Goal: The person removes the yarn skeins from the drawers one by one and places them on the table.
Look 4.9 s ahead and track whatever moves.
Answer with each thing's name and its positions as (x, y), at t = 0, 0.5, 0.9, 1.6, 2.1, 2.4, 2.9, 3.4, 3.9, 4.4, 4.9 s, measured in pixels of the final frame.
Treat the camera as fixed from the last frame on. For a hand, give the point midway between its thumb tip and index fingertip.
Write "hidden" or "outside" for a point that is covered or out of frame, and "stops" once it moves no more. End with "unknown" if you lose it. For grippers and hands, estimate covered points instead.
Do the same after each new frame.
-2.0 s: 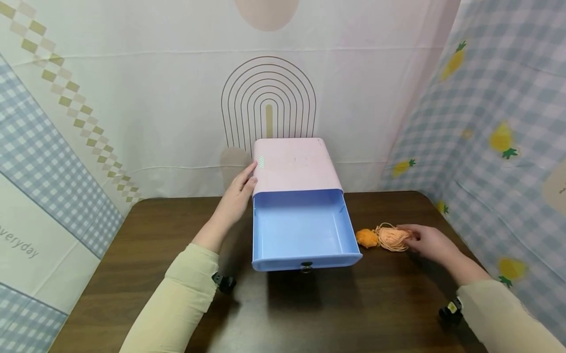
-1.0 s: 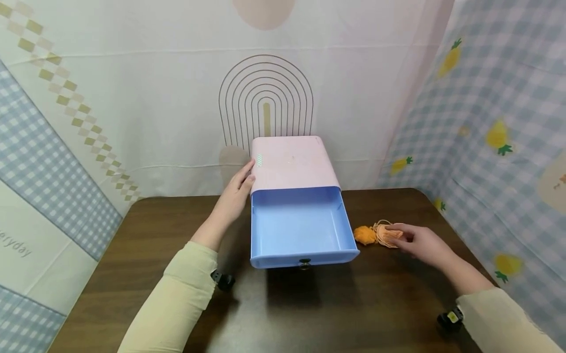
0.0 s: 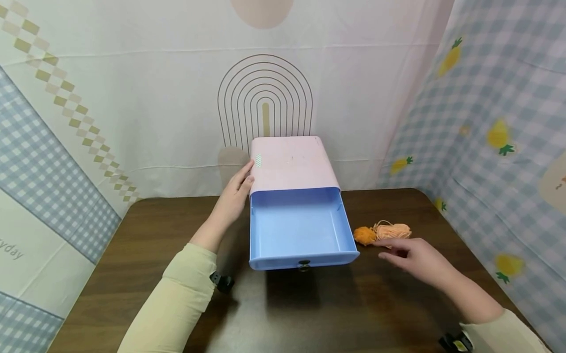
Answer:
right hand: (377, 252) (379, 252) (376, 256) (353, 269) (332, 278) (324, 278) (317, 282) (314, 282) (307, 280) (303, 277) (304, 276)

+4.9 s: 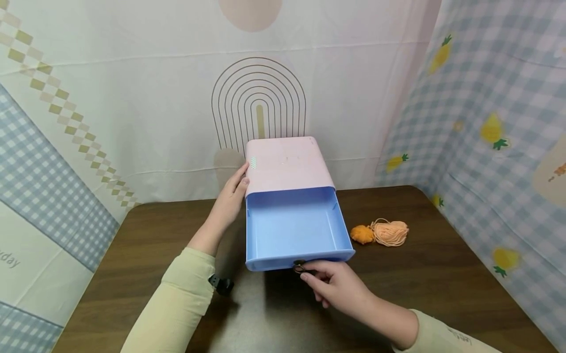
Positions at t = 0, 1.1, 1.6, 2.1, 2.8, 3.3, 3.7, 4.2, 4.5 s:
light blue plastic drawer: (296, 231) (295, 228) (296, 221) (294, 214) (293, 207) (292, 203) (291, 201) stops
right hand: (300, 275) (299, 269) (301, 256) (299, 245) (297, 228) (295, 219) (294, 213) stops

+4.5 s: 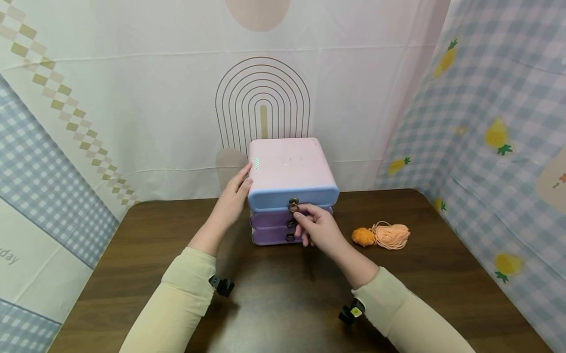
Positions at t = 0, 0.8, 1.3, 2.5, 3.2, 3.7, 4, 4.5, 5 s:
right hand: (296, 212) (302, 219) (303, 226) (296, 229) stops

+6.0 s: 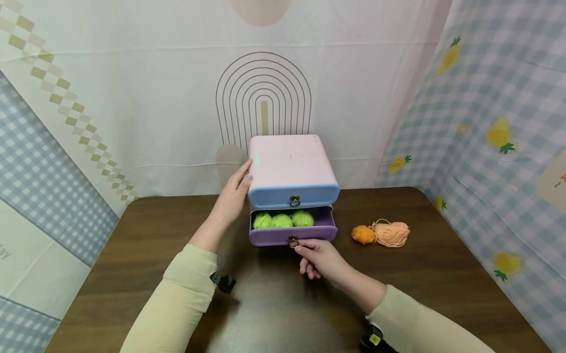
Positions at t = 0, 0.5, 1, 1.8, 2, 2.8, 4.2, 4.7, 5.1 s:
right hand: (295, 246) (298, 253) (299, 259) (300, 260) (301, 261) (300, 264) (302, 273) (306, 274) (308, 271)

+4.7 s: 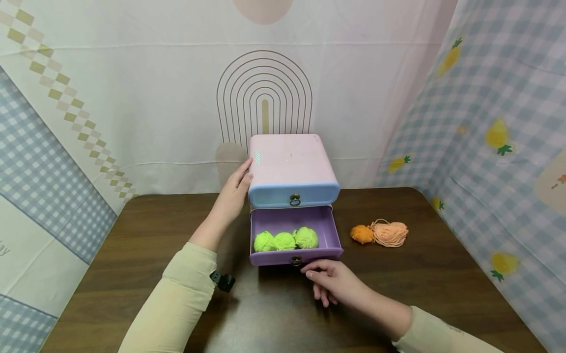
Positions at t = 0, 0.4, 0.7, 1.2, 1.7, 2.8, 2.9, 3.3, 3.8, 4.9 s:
right hand: (306, 273) (308, 270) (311, 261) (318, 241) (318, 229) (305, 235) (305, 236) (307, 238) (308, 240) (311, 243)

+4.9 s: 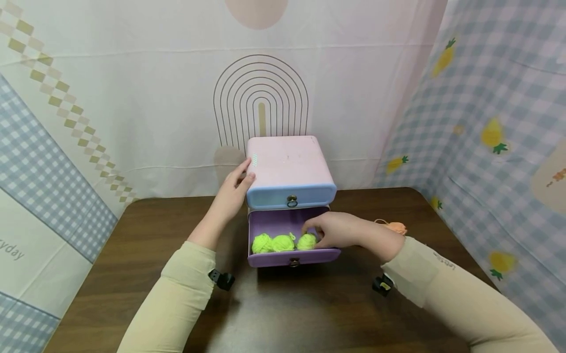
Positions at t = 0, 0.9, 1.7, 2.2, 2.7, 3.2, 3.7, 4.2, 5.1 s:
neon green yarn skein: (307, 242) (307, 235) (323, 220) (343, 218) (365, 219) (379, 224) (384, 233) (396, 237) (401, 239)
right hand: (309, 244) (307, 237) (325, 222) (344, 220) (366, 220) (379, 224) (385, 232) (396, 236) (399, 239)

